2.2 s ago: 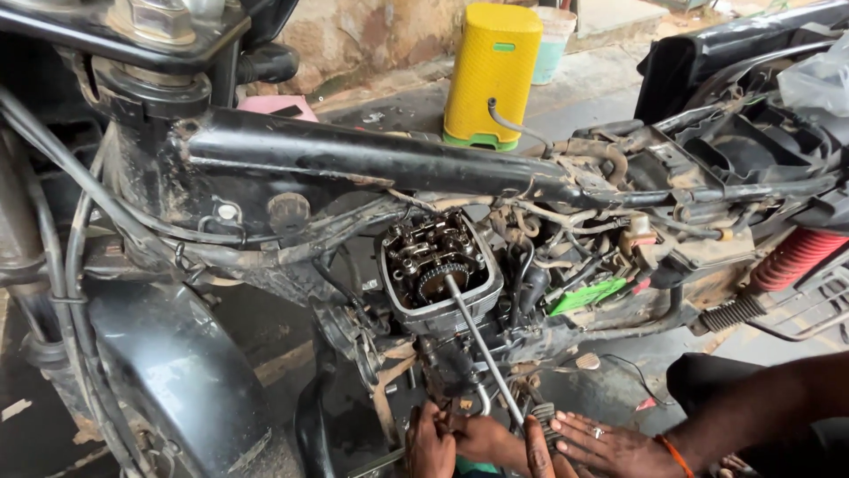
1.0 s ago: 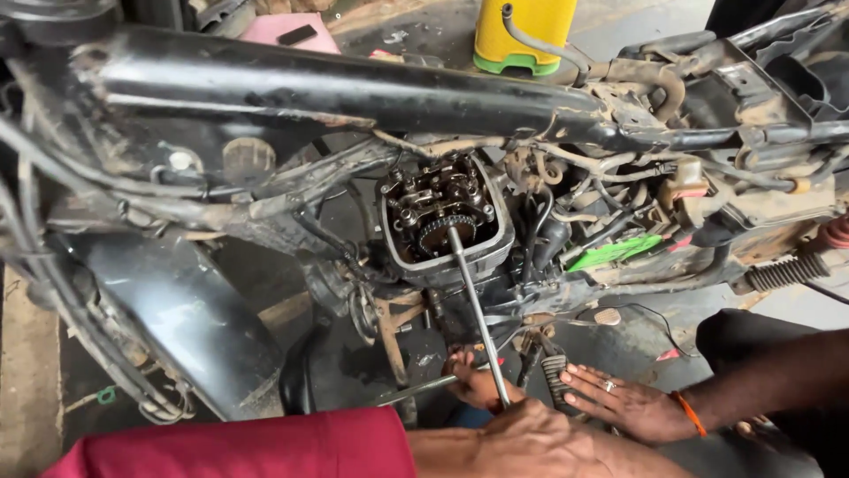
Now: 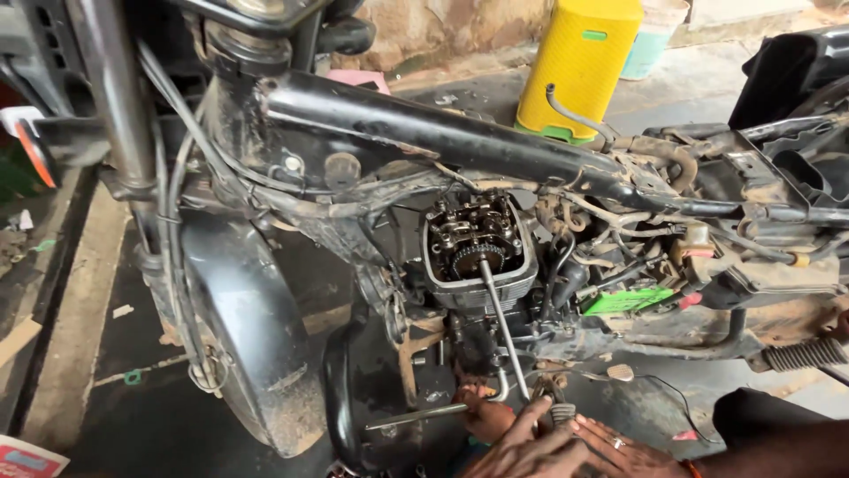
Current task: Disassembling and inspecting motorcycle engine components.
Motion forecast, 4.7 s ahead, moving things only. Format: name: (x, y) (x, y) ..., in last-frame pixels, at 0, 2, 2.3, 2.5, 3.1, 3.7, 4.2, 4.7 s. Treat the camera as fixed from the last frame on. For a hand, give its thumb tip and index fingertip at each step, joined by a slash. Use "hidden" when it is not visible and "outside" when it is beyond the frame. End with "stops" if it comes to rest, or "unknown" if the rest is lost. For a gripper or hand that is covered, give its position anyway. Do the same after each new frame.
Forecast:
T-handle socket wrench: (507, 339) (506, 383) (512, 355) (511, 358) (506, 367) outside outside outside
L-shaped steel socket wrench: (435, 412) (435, 412) (435, 412) (435, 412) (420, 426) (412, 412) (413, 413) (429, 418)
left hand: (577, 475)/(576, 453) (468, 429)/(472, 421) unknown
right hand: (597, 470)/(580, 432) (611, 475)/(577, 452) outside/(562, 473) unknown

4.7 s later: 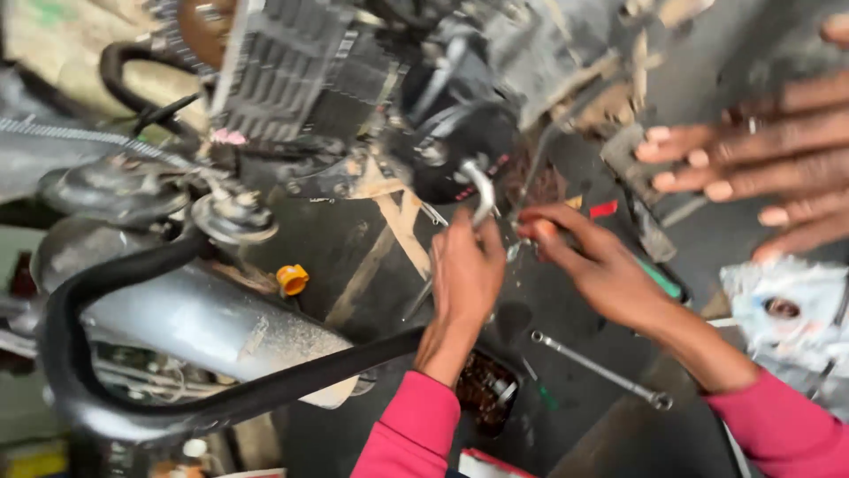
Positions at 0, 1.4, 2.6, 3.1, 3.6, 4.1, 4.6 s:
L-shaped steel socket wrench: (444, 266) (374, 266) (334, 177) (333, 195) (442, 267) (440, 279) (427, 272)
left hand: (489, 220)/(483, 227) (466, 231)/(457, 232) (408, 237)/(391, 205) (404, 239)/(379, 217) (453, 351)/(424, 310) (360, 384)/(354, 334) (402, 311)/(397, 310)
right hand: (544, 228)/(521, 217) (503, 190)/(478, 205) (488, 159)/(478, 162) (491, 161)/(470, 170) (495, 173)/(474, 210) (484, 169)/(470, 213) (500, 166)/(481, 206)

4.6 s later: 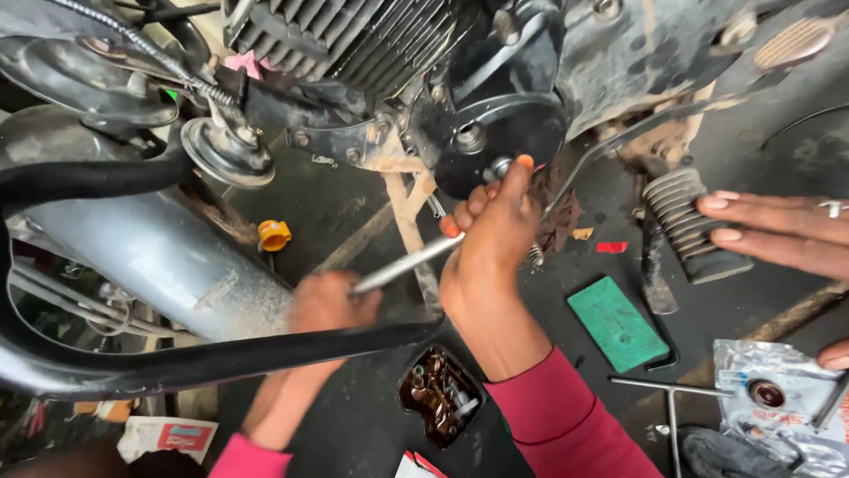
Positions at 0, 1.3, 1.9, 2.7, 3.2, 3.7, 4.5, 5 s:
L-shaped steel socket wrench: (418, 259) (326, 227) (339, 153) (310, 209) (308, 227) (320, 233) (315, 242) (328, 247)
left hand: (383, 295)/(377, 292) (250, 220)/(231, 246) (311, 240)/(301, 246) (347, 300)/(347, 300) (329, 287)/(315, 299) (314, 276)/(307, 280) stops
right hand: (525, 158)/(495, 196) (314, 219)/(352, 227) (322, 140)/(361, 181) (313, 204)/(358, 223) (310, 227)/(338, 229) (319, 217)/(361, 230) (312, 225)/(353, 238) (344, 227)/(372, 236)

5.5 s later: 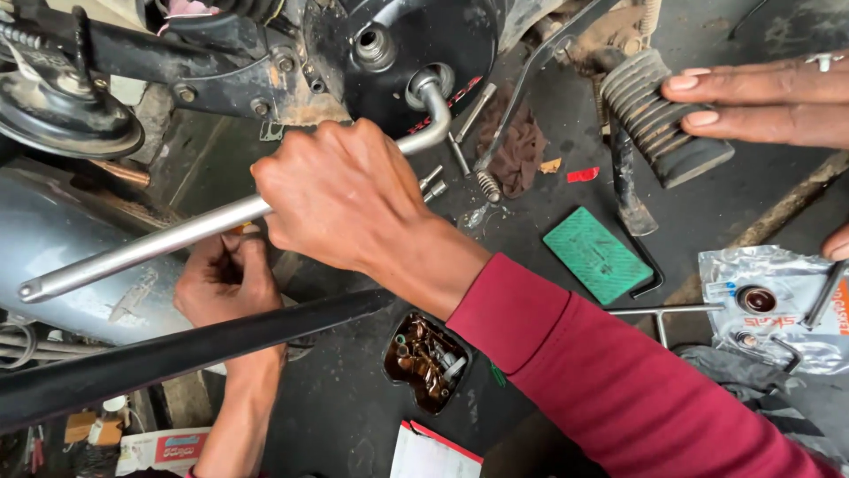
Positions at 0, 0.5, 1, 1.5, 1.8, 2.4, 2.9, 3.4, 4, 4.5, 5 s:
L-shaped steel socket wrench: (245, 211) (254, 210) (261, 206) (263, 200) (259, 207) (271, 209) (309, 186) (319, 198) (334, 202) (320, 187) (303, 204)
left hand: (251, 232)/(256, 249) (255, 233)/(263, 254) (257, 232)/(263, 271) (274, 248)/(231, 284) (234, 249)/(177, 244) (258, 235)/(193, 235) (269, 224)/(214, 212) (284, 230)/(238, 239) (299, 235)/(257, 263) (256, 228)/(209, 231) (215, 215)/(197, 237)
right hand: (299, 203)/(304, 191) (297, 203)/(309, 194) (305, 203)/(314, 193) (290, 205)/(304, 188) (260, 212)/(268, 193) (462, 77)/(387, 128) (468, 52)/(437, 112) (466, 50)/(447, 122) (462, 49)/(444, 122) (465, 58)/(428, 117) (280, 235)/(284, 233)

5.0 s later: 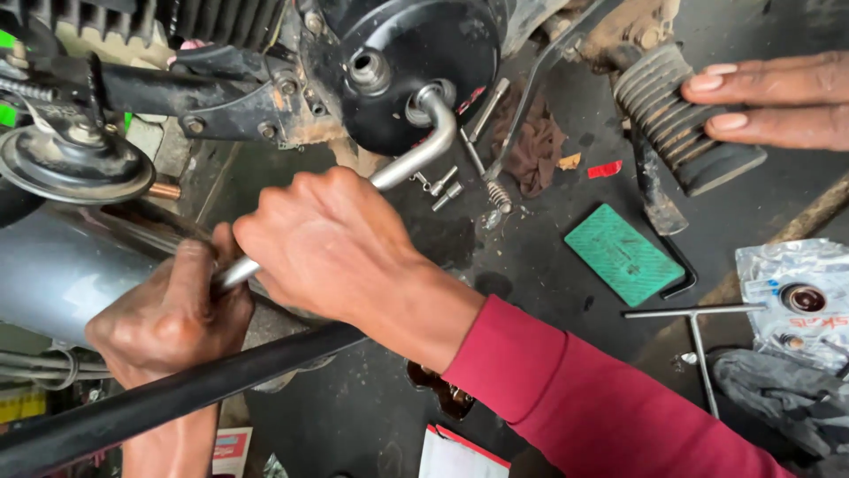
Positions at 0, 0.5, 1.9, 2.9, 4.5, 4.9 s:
L-shaped steel socket wrench: (305, 227) (265, 223) (186, 206) (180, 235) (242, 185) (239, 197)
left hand: (225, 242)/(208, 265) (153, 247)/(118, 273) (59, 248)/(23, 228) (21, 274)/(72, 257) (3, 267)/(65, 254) (19, 272)/(68, 269)
right hand: (284, 259)/(289, 256) (254, 241)/(266, 229) (203, 204)/(182, 168) (246, 199)/(297, 199) (270, 134)/(327, 168) (274, 136)/(328, 173)

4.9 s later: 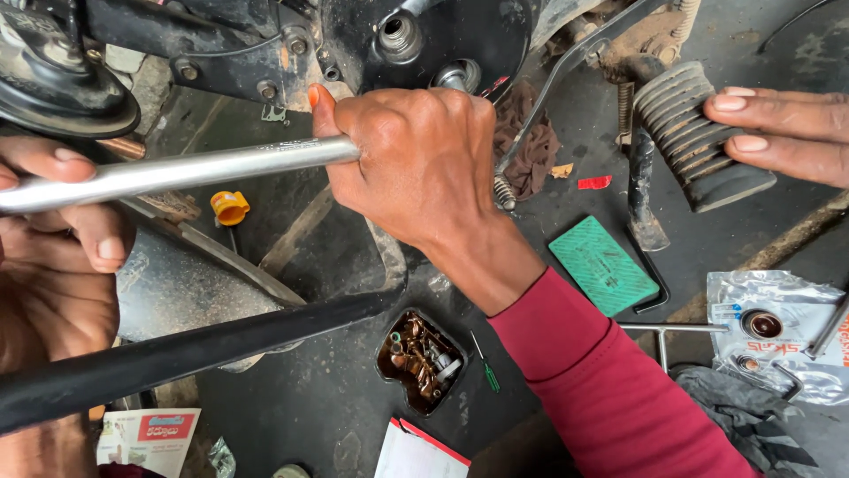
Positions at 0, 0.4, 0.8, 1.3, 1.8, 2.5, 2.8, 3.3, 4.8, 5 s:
L-shaped steel socket wrench: (259, 158) (254, 141) (253, 153) (252, 165) (343, 225) (468, 316) (475, 309) (462, 323) (509, 345) (512, 346)
left hand: outside/(51, 213) (5, 211)/(29, 227) (9, 208)/(32, 230) outside/(43, 234) (181, 187)/(238, 169) (164, 299)/(246, 298) (150, 282)/(227, 289) (143, 295)/(227, 296) (156, 264)/(247, 270) (157, 259)/(244, 271)
right hand: (311, 97)/(357, 146) (309, 89)/(362, 140) (313, 97)/(360, 143) (312, 109)/(354, 151) (391, 283)/(415, 280) (796, 249)/(669, 108) (798, 241)/(676, 116) (801, 257)/(675, 111) (526, 376)/(527, 345) (526, 374)/(527, 348)

